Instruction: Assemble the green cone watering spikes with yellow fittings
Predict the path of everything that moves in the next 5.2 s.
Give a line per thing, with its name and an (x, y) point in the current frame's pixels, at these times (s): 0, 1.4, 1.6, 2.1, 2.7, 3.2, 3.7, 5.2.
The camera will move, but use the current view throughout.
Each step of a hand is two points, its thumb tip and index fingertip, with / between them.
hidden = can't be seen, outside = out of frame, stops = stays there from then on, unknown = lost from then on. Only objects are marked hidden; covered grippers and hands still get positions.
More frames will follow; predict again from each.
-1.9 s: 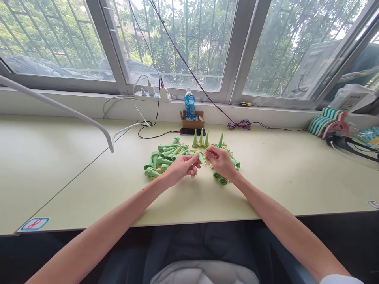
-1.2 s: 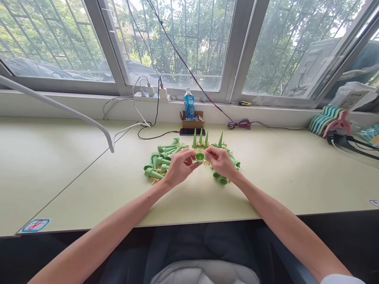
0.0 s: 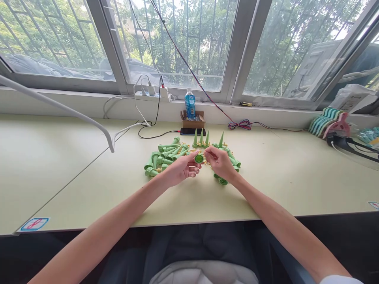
left hand: (200, 151)/(200, 159) (205, 160)/(201, 160) (198, 149)/(198, 156) (201, 153)/(201, 170) (203, 157)/(199, 168) (205, 163)/(199, 167) (204, 163)/(200, 161) (199, 152)/(198, 161)

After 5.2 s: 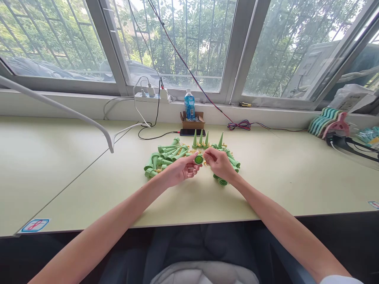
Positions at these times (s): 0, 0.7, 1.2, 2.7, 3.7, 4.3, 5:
left hand: (199, 153)/(198, 162) (205, 166)/(196, 170) (202, 166)/(199, 166) (200, 155)/(200, 168) (203, 163)/(199, 164) (204, 162)/(202, 160) (199, 150)/(203, 167)

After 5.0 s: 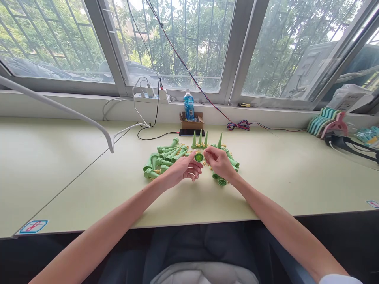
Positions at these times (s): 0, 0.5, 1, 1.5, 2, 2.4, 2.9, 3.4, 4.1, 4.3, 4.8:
left hand: (198, 150)/(202, 168) (198, 153)/(201, 167) (201, 157)/(199, 167) (204, 165)/(201, 167) (203, 166)/(199, 170) (205, 165)/(200, 165) (196, 158)/(199, 167) (197, 156)/(198, 167) (203, 160)/(198, 171) (205, 163)/(197, 169) (203, 164)/(200, 163)

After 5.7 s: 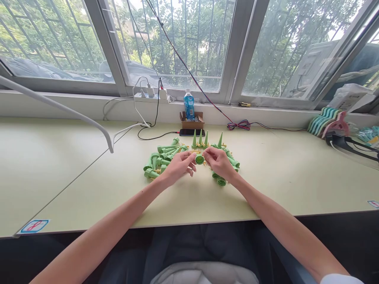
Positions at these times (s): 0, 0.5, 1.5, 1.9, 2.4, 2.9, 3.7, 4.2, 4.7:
left hand: (199, 154)/(196, 160) (200, 155)/(200, 161) (204, 162)/(197, 168) (201, 163)/(200, 167) (200, 164)/(205, 160) (200, 158)/(204, 155) (201, 158)/(199, 163) (201, 157)/(202, 161) (200, 156)/(202, 160)

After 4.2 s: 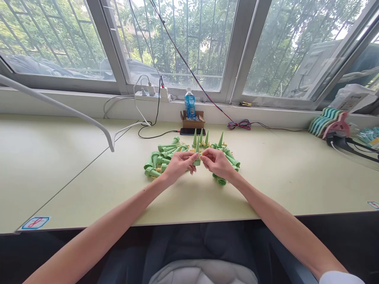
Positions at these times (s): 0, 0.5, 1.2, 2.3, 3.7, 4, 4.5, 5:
green cone watering spike: (197, 156) (197, 157) (197, 156) (195, 172) stops
yellow valve fitting: (200, 157) (199, 156) (199, 155) (201, 174) stops
left hand: (201, 156)/(202, 160) (200, 155)/(203, 159) (201, 153)/(202, 159) (194, 164)/(195, 166) (195, 160)/(196, 161) (196, 159)/(196, 160) (196, 159)/(196, 160) (200, 161)/(199, 163)
right hand: (200, 157)/(203, 161) (201, 158)/(204, 162) (200, 155)/(201, 160) (205, 151)/(212, 161) (206, 162)/(200, 162) (205, 163)/(201, 163) (205, 160)/(202, 160) (203, 156)/(200, 158)

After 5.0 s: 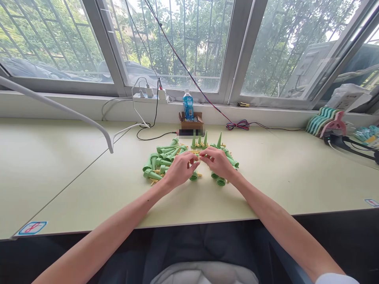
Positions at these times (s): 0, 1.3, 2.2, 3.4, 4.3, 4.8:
green cone watering spike: (194, 175) (194, 175) (194, 175) (194, 172) (196, 169) (195, 162)
yellow valve fitting: (200, 175) (200, 175) (200, 175) (199, 174) (202, 168) (200, 162)
left hand: (199, 162)/(198, 164) (199, 157)/(197, 162) (196, 154)/(194, 162) (202, 176)/(197, 173) (203, 165)/(202, 167) (199, 160)/(199, 153)

